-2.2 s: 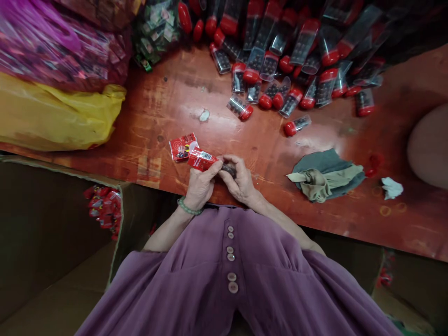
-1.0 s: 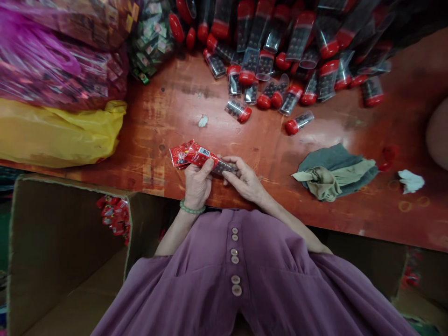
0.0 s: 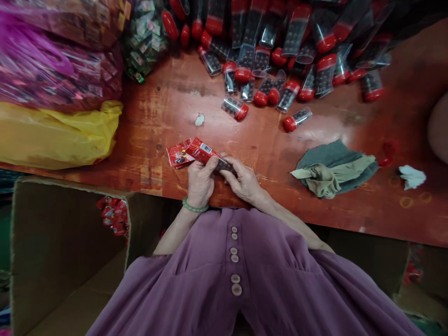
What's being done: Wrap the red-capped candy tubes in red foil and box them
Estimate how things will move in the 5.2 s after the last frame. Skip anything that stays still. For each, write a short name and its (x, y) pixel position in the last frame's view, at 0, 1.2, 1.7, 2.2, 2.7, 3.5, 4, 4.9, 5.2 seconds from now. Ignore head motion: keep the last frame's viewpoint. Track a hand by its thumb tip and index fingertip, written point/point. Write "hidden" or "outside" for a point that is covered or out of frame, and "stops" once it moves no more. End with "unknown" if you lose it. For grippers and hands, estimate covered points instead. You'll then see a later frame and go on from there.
red foil wrapper: (202, 151) (205, 145) (208, 142) (209, 141) (207, 144) (202, 142) (201, 143) (209, 147) (209, 144)
right hand: (221, 172)/(218, 163) (222, 165)/(221, 161) (221, 163)/(218, 162) (219, 161)/(217, 163) (220, 162)/(217, 164) (223, 165)/(218, 174) (219, 164)/(217, 165) (221, 163)/(220, 163) (220, 162)/(219, 162)

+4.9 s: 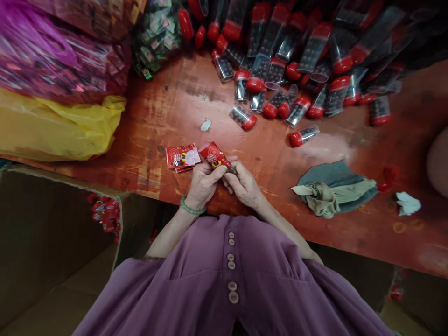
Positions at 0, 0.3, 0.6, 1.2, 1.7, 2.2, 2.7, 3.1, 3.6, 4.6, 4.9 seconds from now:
red-capped candy tube: (225, 167) (224, 165) (222, 171) (220, 176) hidden hidden hidden hidden hidden hidden hidden
red foil wrapper: (214, 157) (215, 154) (214, 160) (215, 172) hidden hidden hidden hidden hidden hidden hidden
red-capped candy tube: (304, 135) (304, 135) (304, 135) (304, 135) (304, 135) (304, 135) (300, 136) (269, 149) (202, 161) (212, 203) (214, 204)
left hand: (228, 167)/(231, 166) (220, 162)/(227, 159) (222, 168)/(225, 167) (222, 183)/(226, 180) (95, 227)/(79, 222) (190, 170)/(191, 151) (188, 163)/(190, 163) (182, 161)/(186, 159) (189, 167)/(192, 161) (188, 191)/(195, 191) (192, 198)/(200, 198)
right hand: (224, 174)/(223, 173) (224, 173)/(222, 171) (225, 182)/(225, 180) (217, 189)/(224, 193) (314, 194)/(325, 185) (301, 195)/(310, 187) (300, 142)/(292, 131) (262, 153)/(258, 145) (197, 165)/(197, 156) (208, 195)/(202, 182) (208, 194)/(200, 184)

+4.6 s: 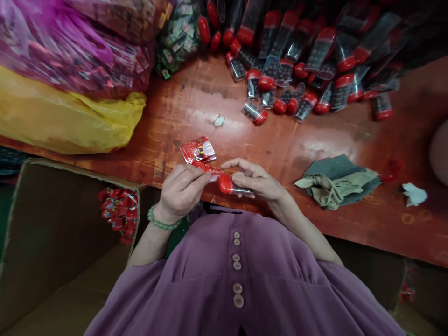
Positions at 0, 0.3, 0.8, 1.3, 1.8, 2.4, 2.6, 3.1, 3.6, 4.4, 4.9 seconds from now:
red-capped candy tube: (235, 185) (235, 187) (234, 188) (234, 189) (224, 167) (228, 163) (227, 164) (231, 167) (230, 176) (226, 169) (224, 175)
red foil wrapper: (206, 169) (207, 174) (214, 180) (224, 188) (204, 162) (207, 155) (205, 153) (212, 156) (209, 165) (211, 161) (209, 166)
left hand: (208, 178)/(216, 177) (212, 185)/(220, 184) (215, 190)/(220, 188) (222, 194)/(230, 190) (218, 172)/(220, 170) (221, 164)/(220, 164) (211, 159)/(209, 158) (221, 160)/(220, 164) (226, 168)/(222, 166) (223, 169)/(222, 167) (214, 165)/(214, 164)
right hand: (231, 178)/(221, 169) (229, 178)/(218, 172) (227, 180)/(217, 176) (225, 178)/(218, 178) (222, 175)/(215, 161) (229, 173)/(226, 154) (228, 176)/(225, 156) (228, 174)/(228, 158) (227, 185)/(226, 165) (225, 178)/(222, 158) (224, 186)/(218, 165)

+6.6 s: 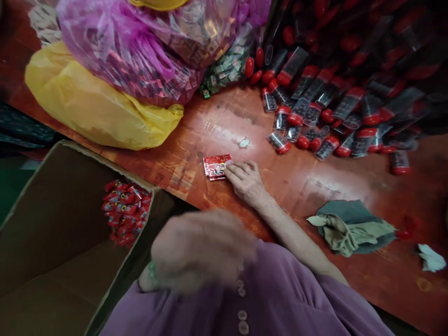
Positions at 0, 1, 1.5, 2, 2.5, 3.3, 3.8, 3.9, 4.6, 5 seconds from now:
stack of red foil wrappers: (218, 167) (266, 181) (261, 184) stops
red-capped candy tube: (279, 142) (279, 142) (277, 139) (293, 160) (308, 196) (281, 208) (280, 212) (279, 213) (277, 214) (275, 215)
red foil wrapper: hidden hidden hidden hidden (270, 196) (263, 203) (253, 205) (253, 206) (253, 212) (253, 215)
right hand: (230, 176)/(222, 171) (265, 198)/(256, 192) (273, 143)/(274, 133) (286, 158)/(289, 158) (309, 199)/(304, 190) (283, 214)/(272, 202) (279, 218)/(264, 203) (279, 218)/(263, 203) (277, 220)/(261, 201) (274, 221)/(257, 206)

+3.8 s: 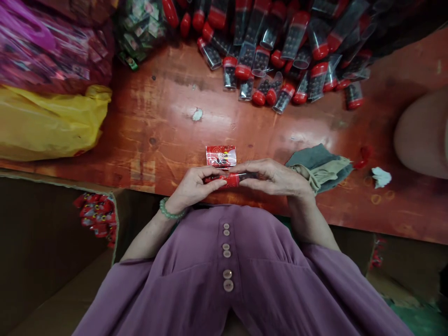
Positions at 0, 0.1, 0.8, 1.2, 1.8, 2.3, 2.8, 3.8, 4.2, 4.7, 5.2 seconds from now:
red-capped candy tube: (242, 177) (241, 178) (240, 180) (240, 181) (240, 177) (241, 178) (231, 168) (218, 169) stops
red foil wrapper: (217, 178) (216, 180) (219, 184) (220, 188) (219, 184) (220, 188) (208, 168) (195, 158) (191, 153) stops
left hand: (228, 181)/(229, 177) (227, 182)/(230, 176) (227, 182)/(230, 183) (228, 184)/(229, 185) (227, 179)/(228, 181) (229, 182)/(229, 190) (209, 176)/(216, 177) (208, 168)/(208, 167) (206, 161)/(205, 160) (207, 163)/(208, 160) (212, 164)/(213, 160)
right hand: (240, 183)/(224, 173) (240, 184)/(224, 174) (239, 186)/(222, 172) (238, 188)/(222, 178) (239, 184)/(221, 175) (237, 183)/(221, 179) (225, 172)/(216, 162) (214, 177)/(212, 158) (216, 175)/(211, 163) (215, 172)/(214, 163) (214, 174)/(213, 168)

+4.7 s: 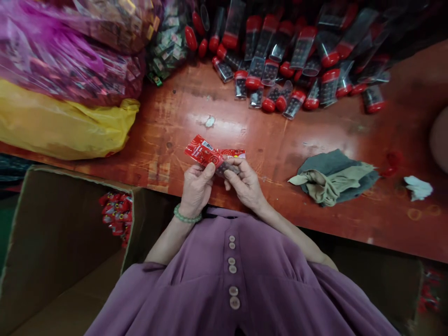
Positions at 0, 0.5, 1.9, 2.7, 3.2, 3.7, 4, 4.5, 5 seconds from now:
red-capped candy tube: (227, 167) (226, 167) (227, 160) (218, 166) (219, 168) (219, 162) (223, 164) (222, 164) (219, 168)
red foil wrapper: (204, 153) (203, 155) (207, 142) (195, 151) (200, 150) (201, 144) (205, 145) (203, 149) (196, 154)
left hand: (217, 162)/(218, 161) (221, 163)/(223, 160) (221, 150)/(224, 150) (210, 155)/(213, 153) (216, 154)/(218, 154) (212, 153)/(215, 152) (215, 156)/(221, 158) (213, 156)/(215, 153) (211, 163)/(214, 157)
right hand: (225, 172)/(224, 164) (223, 174)/(222, 169) (226, 164)/(225, 160) (217, 175)/(211, 163) (215, 175)/(210, 167) (216, 170)/(213, 162) (218, 171)/(216, 174) (217, 171)/(214, 167) (214, 177)/(209, 172)

